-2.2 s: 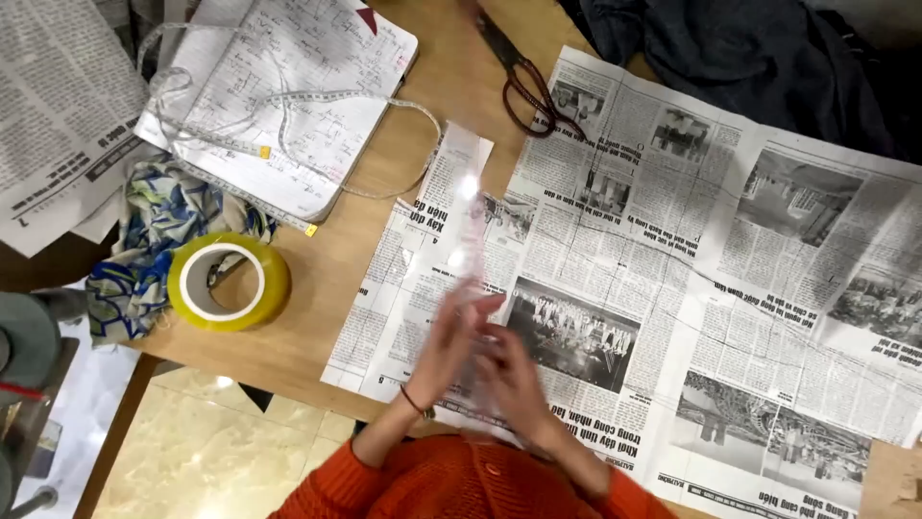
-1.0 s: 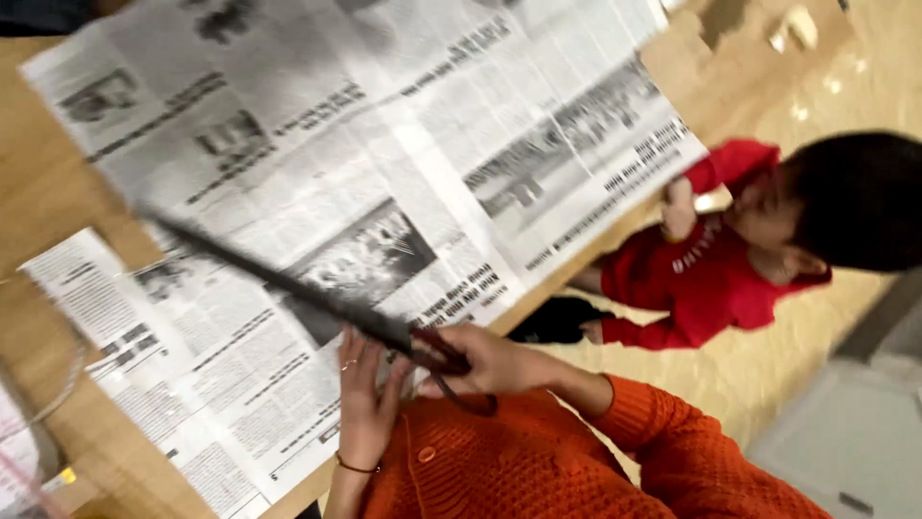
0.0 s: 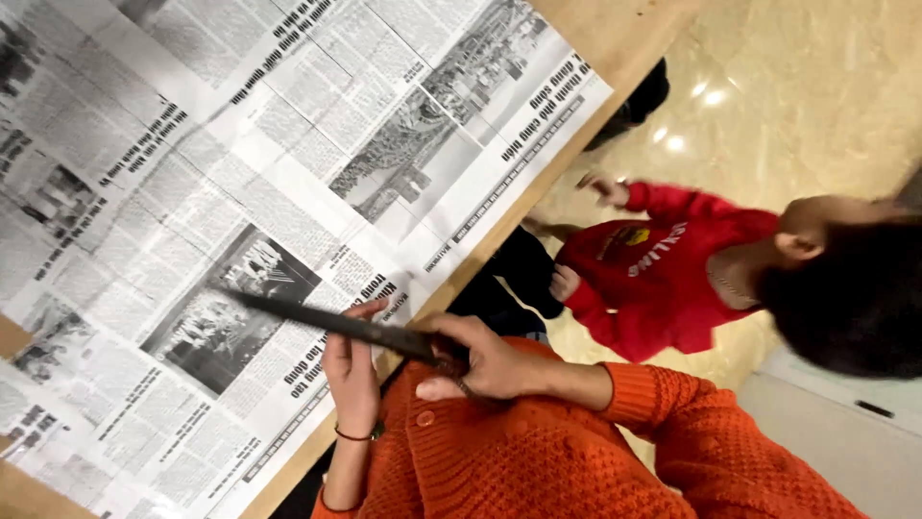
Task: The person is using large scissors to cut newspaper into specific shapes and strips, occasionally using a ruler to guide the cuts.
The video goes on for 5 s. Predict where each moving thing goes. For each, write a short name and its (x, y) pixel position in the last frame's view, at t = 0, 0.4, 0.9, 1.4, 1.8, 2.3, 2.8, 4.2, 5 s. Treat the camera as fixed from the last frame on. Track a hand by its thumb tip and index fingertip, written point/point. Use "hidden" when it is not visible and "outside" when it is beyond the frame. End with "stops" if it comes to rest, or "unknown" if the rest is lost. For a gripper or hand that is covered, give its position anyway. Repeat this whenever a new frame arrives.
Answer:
large scissors with dark red handles: (382, 336) (392, 378) (498, 172) (588, 72) (598, 90) (594, 71) (598, 174) (550, 160) (503, 118)
left hand: (364, 325)/(377, 309) (391, 330)/(396, 320) (491, 241)/(479, 216) (513, 196)/(511, 167) (513, 208)/(519, 171) (510, 201)/(515, 179) (512, 200)/(510, 182) (495, 196)/(502, 176) (480, 199)/(486, 181)
right hand: (418, 390)/(406, 341) (436, 423)/(415, 376) (536, 280)/(508, 210) (655, 97)/(575, 163) (670, 119)/(599, 189) (684, 165)/(599, 171) (641, 227)/(602, 219) (589, 206)/(562, 200) (546, 166)/(525, 174)

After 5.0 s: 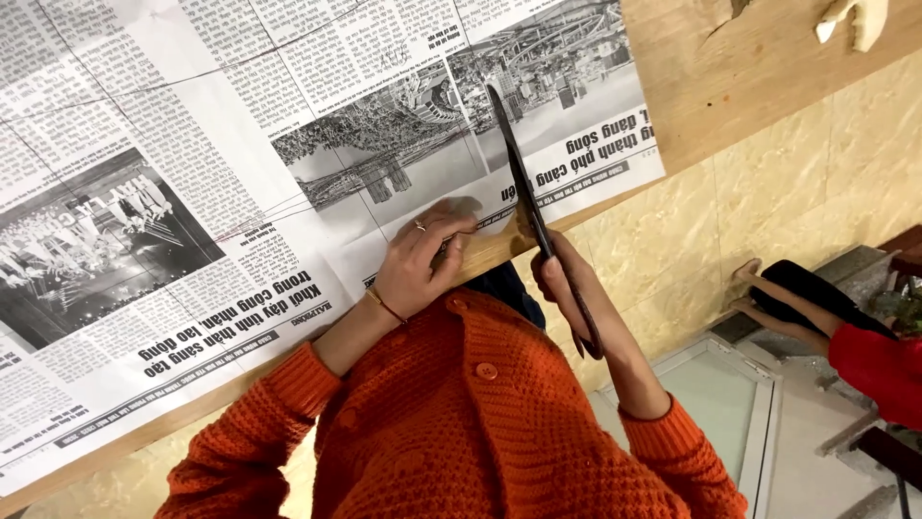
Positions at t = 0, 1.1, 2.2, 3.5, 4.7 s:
large scissors with dark red handles: (542, 231) (519, 175) (497, 123) (497, 113) (495, 113)
right hand: (550, 252)/(521, 232) (523, 200)/(505, 204) (500, 148)/(487, 147) (497, 133)/(486, 139) (490, 125)/(487, 142)

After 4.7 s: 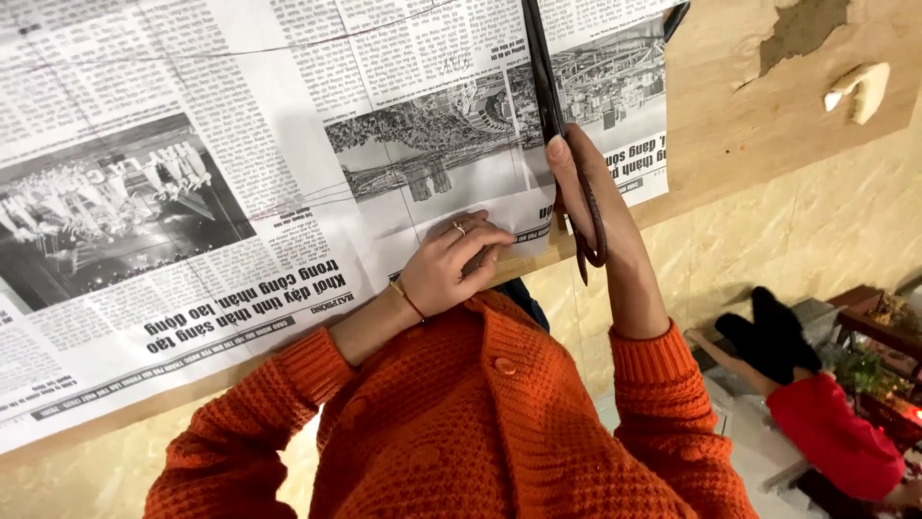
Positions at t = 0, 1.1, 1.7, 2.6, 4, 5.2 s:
large scissors with dark red handles: (555, 127) outside outside outside outside (481, 0)
left hand: (497, 248)/(514, 238) (545, 110)/(488, 82) (539, 33)/outside (539, 30)/outside (525, 34)/(455, 33) (558, 55)/(456, 37)
right hand: (554, 137)/(537, 152) outside outside outside outside (488, 25)/(486, 16)

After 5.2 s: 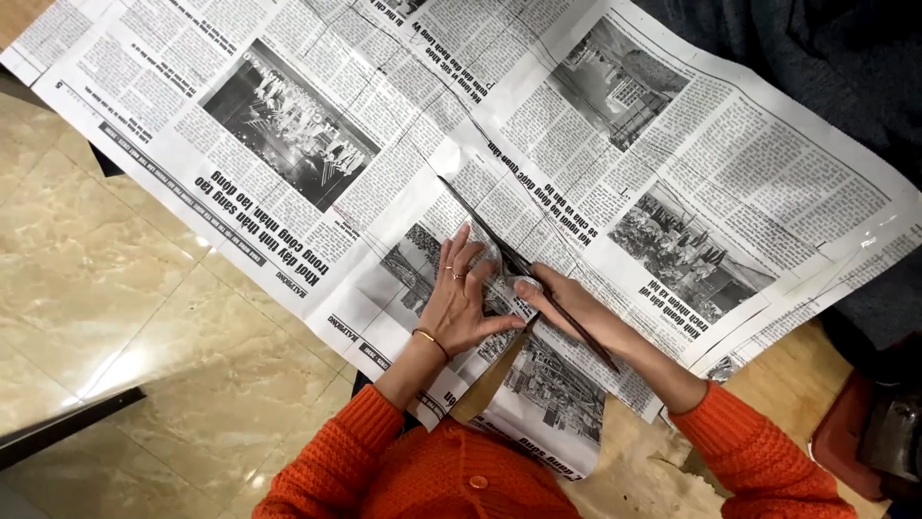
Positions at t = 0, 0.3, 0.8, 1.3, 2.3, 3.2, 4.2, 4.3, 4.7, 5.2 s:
large scissors with dark red handles: (524, 271) (513, 265) (505, 260) (487, 245) (456, 223) (434, 186) (407, 146) (404, 141) (388, 119) (368, 95)
left hand: (527, 330)/(497, 265) (517, 314)/(493, 261) (480, 296)/(460, 252) (447, 280)/(436, 244) (398, 192)/(367, 153) (401, 186)/(368, 146) (401, 187)/(363, 143) (402, 188)/(363, 143) (400, 187)/(365, 143) (390, 187)/(359, 140)
right hand: (513, 278)/(522, 282) (501, 276)/(509, 286) (488, 265)/(500, 273) (464, 252)/(483, 269) (440, 236)/(462, 259) (418, 200)/(445, 231) (387, 146)/(414, 186) (377, 142)/(416, 169) (364, 117)/(400, 161) (330, 81)/(383, 126)

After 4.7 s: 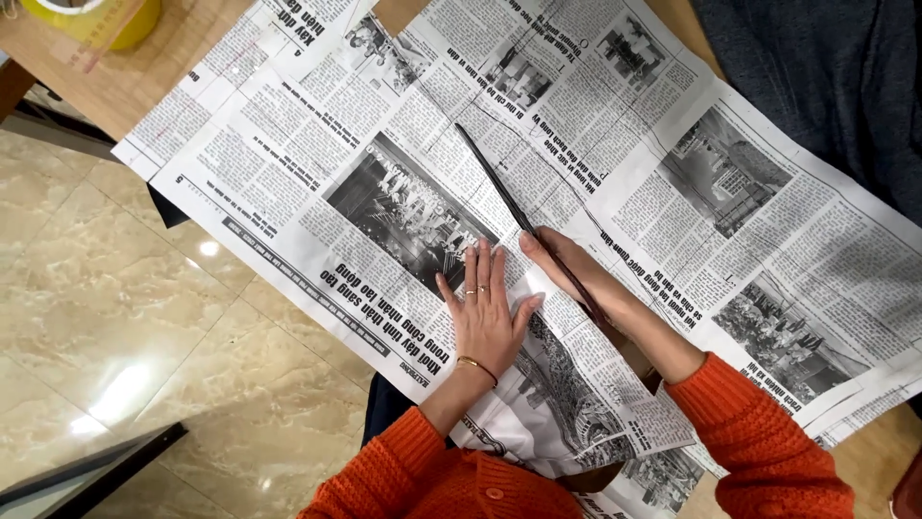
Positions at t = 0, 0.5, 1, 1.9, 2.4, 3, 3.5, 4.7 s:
large scissors with dark red handles: (527, 228) (512, 208) (504, 193) (490, 172) (490, 169) (472, 147) (451, 124) (436, 99)
left hand: (542, 296)/(502, 249) (538, 301)/(502, 251) (540, 301)/(505, 249) (424, 115)/(399, 69) (423, 111)/(391, 67) (421, 110)/(384, 67) stops
right hand: (515, 235)/(527, 260) (492, 208)/(510, 226) (492, 200)/(505, 227) (474, 176)/(488, 209) (469, 174)/(492, 206) (448, 146)/(470, 183) (428, 122)/(451, 161) (408, 86)/(437, 134)

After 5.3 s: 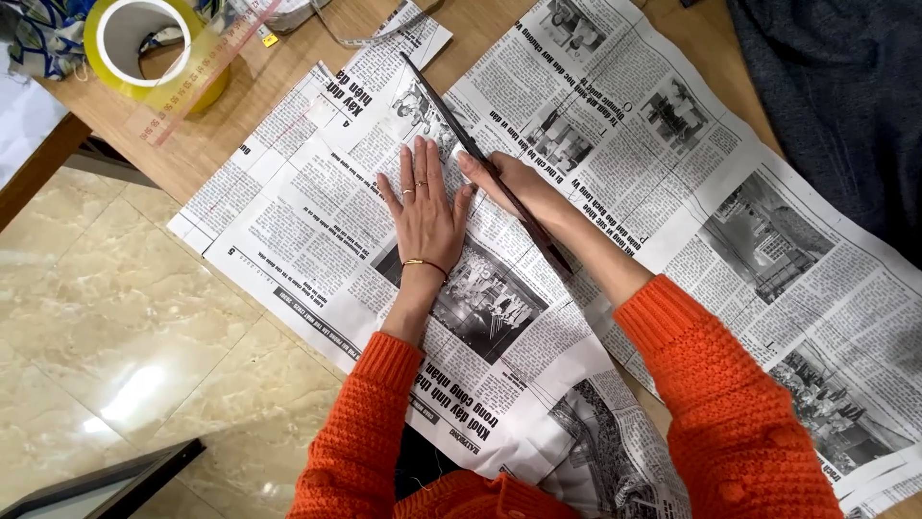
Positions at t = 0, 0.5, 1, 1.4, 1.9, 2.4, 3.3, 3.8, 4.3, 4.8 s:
large scissors with dark red handles: (483, 163) (481, 161) (490, 177) (482, 166) (474, 156) (535, 210) outside (824, 395) (731, 399) (775, 412)
long newspaper pattern piece: hidden hidden hidden hidden hidden (429, 317) (704, 320) (547, 297) (469, 266) (485, 228)
left hand: (471, 184)/(433, 141) (473, 185)/(434, 142) (496, 214)/(454, 172) (496, 216)/(454, 174) (498, 216)/(456, 174) (480, 223)/(450, 182) (487, 362)/(479, 361) (402, 72)/(429, 65) (495, 436)/(560, 420) (562, 361)/(586, 351)
right hand: (456, 158)/(479, 190) (456, 165)/(481, 191) (468, 181)/(491, 201) (458, 172)/(484, 198) (450, 159)/(479, 188) (507, 236)/(538, 249) (885, 374)/outside (711, 440)/(691, 428) (683, 402)/(681, 399) (733, 422)/(722, 416)

